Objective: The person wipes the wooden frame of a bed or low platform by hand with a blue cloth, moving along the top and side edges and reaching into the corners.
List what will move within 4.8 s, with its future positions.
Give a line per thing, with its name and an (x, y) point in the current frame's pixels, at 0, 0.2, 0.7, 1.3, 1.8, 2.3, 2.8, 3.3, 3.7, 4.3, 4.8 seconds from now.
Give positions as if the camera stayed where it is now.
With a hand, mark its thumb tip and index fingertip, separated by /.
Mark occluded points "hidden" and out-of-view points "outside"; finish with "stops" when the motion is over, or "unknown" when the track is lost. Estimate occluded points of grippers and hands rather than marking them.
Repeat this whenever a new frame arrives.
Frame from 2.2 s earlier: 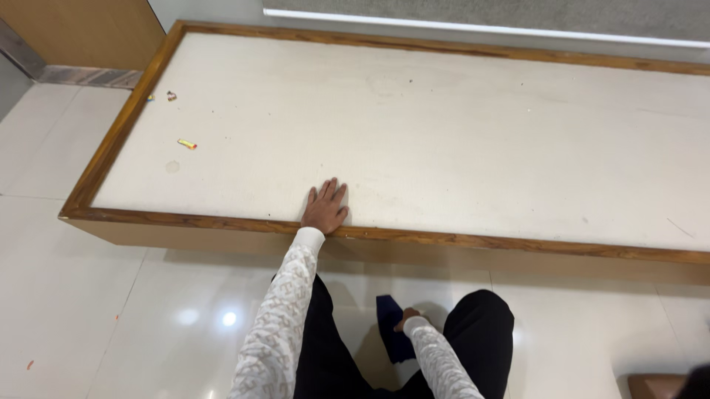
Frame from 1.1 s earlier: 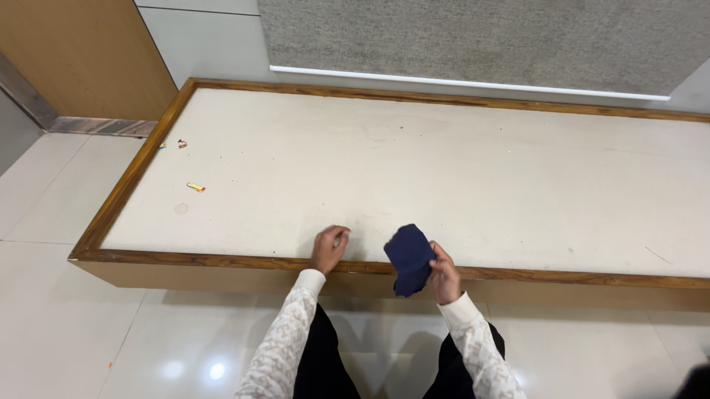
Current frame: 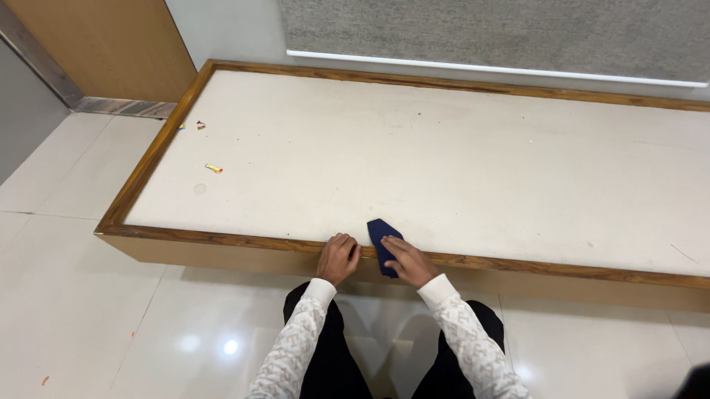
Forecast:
dark blue cloth: (384, 244) (389, 245) (386, 242) (381, 241) (403, 247) (404, 248) (404, 247) (405, 246) (404, 247) (400, 248) (411, 251)
right hand: (386, 264)/(383, 239) (392, 268)/(388, 245) (379, 266)/(382, 243) (379, 264)/(381, 242) (402, 267)/(406, 247) (403, 267)/(407, 248) (405, 267)/(407, 248) (405, 266)/(406, 247) (403, 267)/(406, 248) (389, 276)/(402, 247) (395, 282)/(406, 255)

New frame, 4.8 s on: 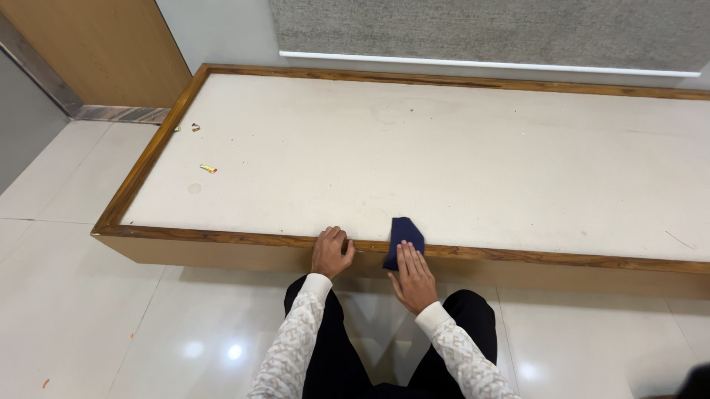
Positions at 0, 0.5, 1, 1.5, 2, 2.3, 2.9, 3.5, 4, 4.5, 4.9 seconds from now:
dark blue cloth: (405, 241) (399, 238) (390, 240) (397, 245) (408, 245) (383, 245) (382, 246) (369, 242) (336, 241) (265, 236) (326, 235)
left hand: (350, 241)/(344, 240) (348, 240)/(343, 239) (348, 242)/(343, 241) (348, 245)/(342, 244) (349, 245)/(343, 245) (348, 247)/(342, 246) (350, 246)/(345, 244) (386, 270)/(381, 243) (351, 267)/(343, 241) (287, 251)/(275, 229) (348, 259)/(336, 233)
right hand: (390, 272)/(401, 245) (383, 270)/(394, 243) (371, 272)/(384, 244) (380, 275)/(393, 248) (395, 276)/(404, 249) (364, 275)/(377, 247) (368, 278)/(376, 252) (446, 238)/(453, 223) (444, 236)/(450, 245) stops

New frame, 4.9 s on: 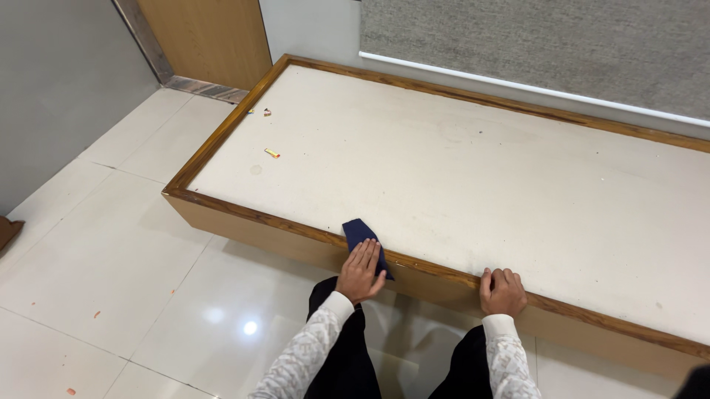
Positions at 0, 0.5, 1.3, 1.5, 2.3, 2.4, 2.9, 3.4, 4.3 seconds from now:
dark blue cloth: (364, 243) (285, 226) (298, 226) (276, 222) (282, 221) (280, 221) (280, 220) (279, 218) (274, 220)
left hand: (381, 271)/(375, 243) (300, 244)/(295, 221) (311, 245)/(305, 220) (297, 240)/(286, 217) (291, 245)/(289, 219) (291, 245)/(289, 219) (290, 242)/(289, 219) (294, 240)/(289, 217) (286, 239)/(284, 221)

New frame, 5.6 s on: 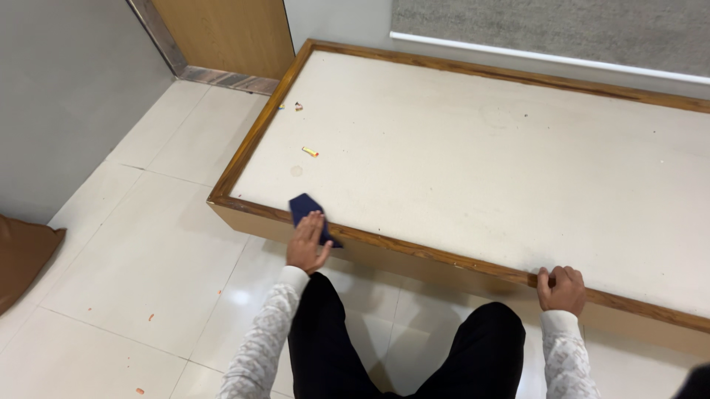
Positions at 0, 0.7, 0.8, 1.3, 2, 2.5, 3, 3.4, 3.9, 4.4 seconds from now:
dark blue cloth: (312, 217) (324, 216) (323, 218) (326, 216) (327, 229) (333, 230) (344, 233) (352, 233) (352, 234) (408, 245)
left hand: (329, 240)/(321, 213) (337, 237)/(335, 218) (336, 239)/(333, 220) (342, 232)/(338, 216) (341, 253)/(334, 229) (352, 255)/(344, 228) (357, 256)/(351, 230) (374, 256)/(362, 230) (366, 253)/(359, 229) (423, 274)/(417, 245)
right hand: (542, 268)/(549, 279) (541, 268)/(549, 280) (544, 269)/(552, 282) (534, 292)/(558, 277) (522, 288)/(554, 278) stops

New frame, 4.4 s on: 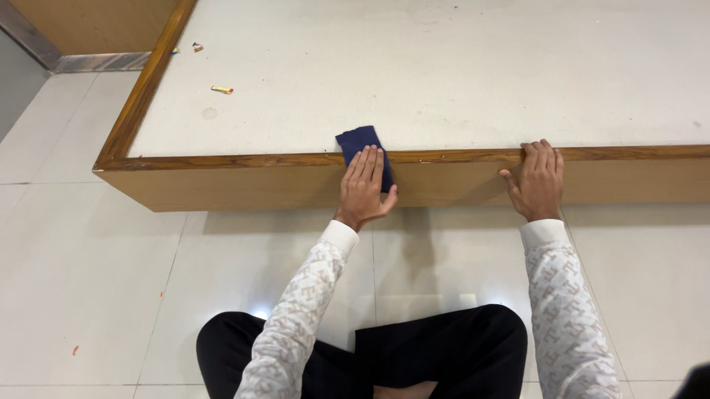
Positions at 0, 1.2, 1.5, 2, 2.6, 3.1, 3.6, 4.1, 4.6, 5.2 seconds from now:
dark blue cloth: (364, 151) (339, 160) (336, 154) (318, 150) (304, 154) (275, 157) (259, 159) (222, 159) (165, 162) (111, 158)
left hand: (390, 183)/(374, 149) (309, 175)/(293, 143) (281, 184)/(271, 155) (280, 185)/(268, 154) (261, 189)/(255, 156) (215, 190)/(201, 154) (213, 191)/(204, 155) (203, 185)/(202, 153) (183, 168)/(165, 142) (132, 169)/(117, 143)
right hand: (500, 169)/(527, 146) (406, 170)/(410, 136) (290, 180)/(308, 149) (306, 174)/(325, 140) (284, 187)/(298, 150) (271, 192)/(270, 153) (254, 194)/(253, 152) (227, 199)/(214, 154) (302, 173)/(315, 138) (302, 170)/(316, 141)

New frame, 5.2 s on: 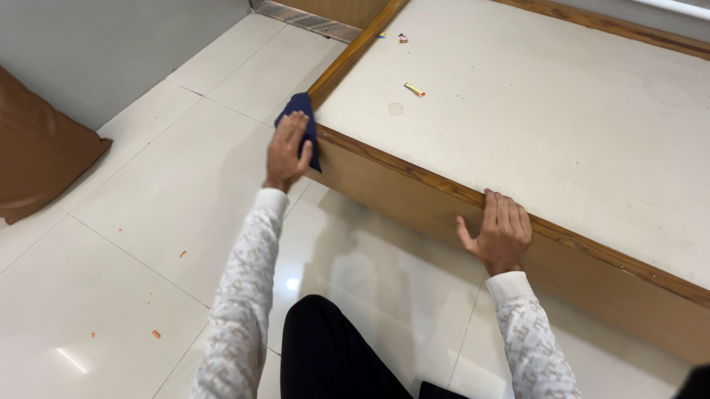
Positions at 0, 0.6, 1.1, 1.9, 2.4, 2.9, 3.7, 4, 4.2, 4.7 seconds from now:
dark blue cloth: (300, 125) (314, 133) (426, 188) (508, 221) (521, 223) (470, 202) (553, 242) (554, 233) (644, 270) (599, 253)
left hand: (309, 140)/(309, 114) (323, 150)/(320, 121) (428, 206)/(437, 177) (512, 246)/(519, 209) (545, 253)/(537, 214) (472, 218)/(477, 191) (532, 261)/(546, 219) (474, 232)/(487, 199) stops
right hand: (461, 212)/(492, 191) (459, 216)/(491, 193) (535, 235)/(561, 213) (608, 266)/(639, 250) (645, 274)/(666, 269) (645, 275)/(664, 265) (598, 267)/(622, 246) (510, 245)/(539, 220) (601, 277)/(638, 257) (552, 263)/(588, 240)

